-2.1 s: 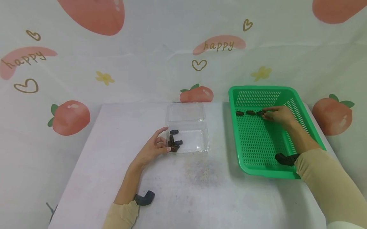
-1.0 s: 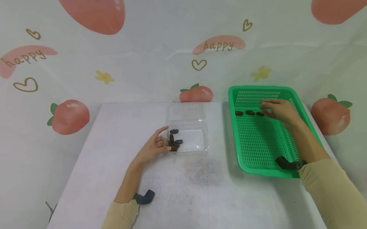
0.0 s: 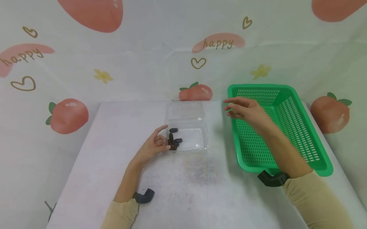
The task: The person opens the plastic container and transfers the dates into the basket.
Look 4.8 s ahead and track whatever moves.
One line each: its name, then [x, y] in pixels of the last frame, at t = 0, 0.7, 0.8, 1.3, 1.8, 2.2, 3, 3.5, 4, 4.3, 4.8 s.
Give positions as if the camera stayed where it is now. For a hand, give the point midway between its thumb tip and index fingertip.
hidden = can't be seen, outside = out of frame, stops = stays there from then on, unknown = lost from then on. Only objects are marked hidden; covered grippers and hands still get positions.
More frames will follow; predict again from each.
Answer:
dark brown date: [178, 141] [178, 141] [178, 141] [178, 141] [178, 141] [178, 141] [177, 141] [177, 138] [180, 132] [187, 129] [206, 116]
right hand: [225, 104] [195, 118] [191, 121] [179, 132] [178, 136] [177, 139] [177, 143] [175, 138] [179, 132] [186, 129] [205, 114]

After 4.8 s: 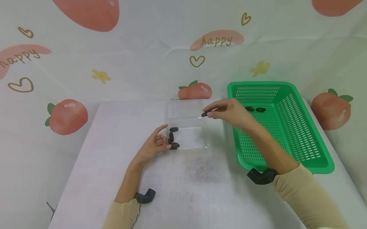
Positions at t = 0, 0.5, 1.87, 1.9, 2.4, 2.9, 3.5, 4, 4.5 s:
dark brown date: [205, 114] [222, 102] [241, 111] [241, 112] [239, 115] stops
right hand: [205, 113] [223, 102] [242, 110] [242, 111] [240, 115] [243, 111] [238, 101] [219, 105] [193, 115]

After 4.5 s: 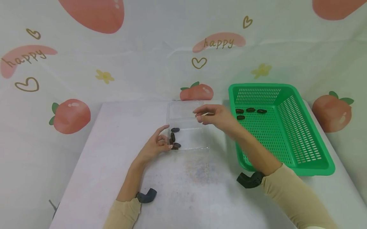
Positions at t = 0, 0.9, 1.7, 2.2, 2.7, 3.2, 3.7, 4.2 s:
reddish-brown date: [175, 146] [175, 146] [174, 146] [174, 145] [174, 141] [178, 132] [194, 118] [218, 107]
right hand: [195, 116] [175, 134] [172, 147] [172, 147] [172, 142] [177, 132] [194, 117] [218, 106]

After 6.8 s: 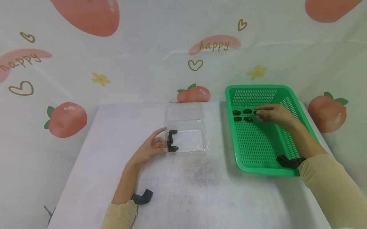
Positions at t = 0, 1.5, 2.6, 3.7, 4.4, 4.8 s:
dark brown date: [175, 148] [175, 148] [175, 148] [173, 147] [171, 137] [180, 126]
right hand: [257, 110] [199, 117] [176, 137] [173, 149] [171, 138] [179, 126]

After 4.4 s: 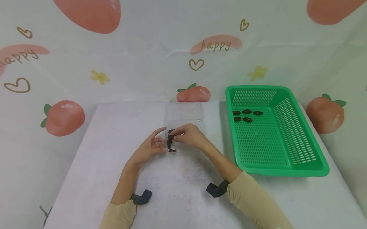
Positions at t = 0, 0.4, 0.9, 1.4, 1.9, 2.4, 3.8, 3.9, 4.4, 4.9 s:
dark brown date: [171, 137] [181, 126] [203, 111] [228, 103] [246, 106] [255, 113] [257, 119] stops
right hand: [171, 137] [180, 126] [204, 110] [229, 102] [248, 105] [256, 111] [256, 108] [255, 107] [241, 106] [219, 113]

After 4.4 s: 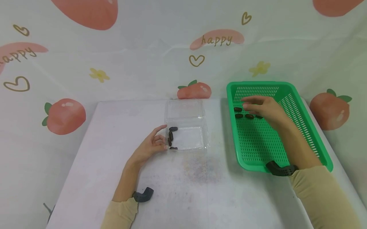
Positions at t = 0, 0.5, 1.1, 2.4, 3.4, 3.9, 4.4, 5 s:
dark brown date: [173, 148] [173, 148] [173, 148] [173, 148] [171, 147] [172, 139] [188, 130] [213, 118]
right hand: [242, 103] [220, 110] [193, 127] [174, 146] [169, 148] [172, 139] [186, 129] [213, 117]

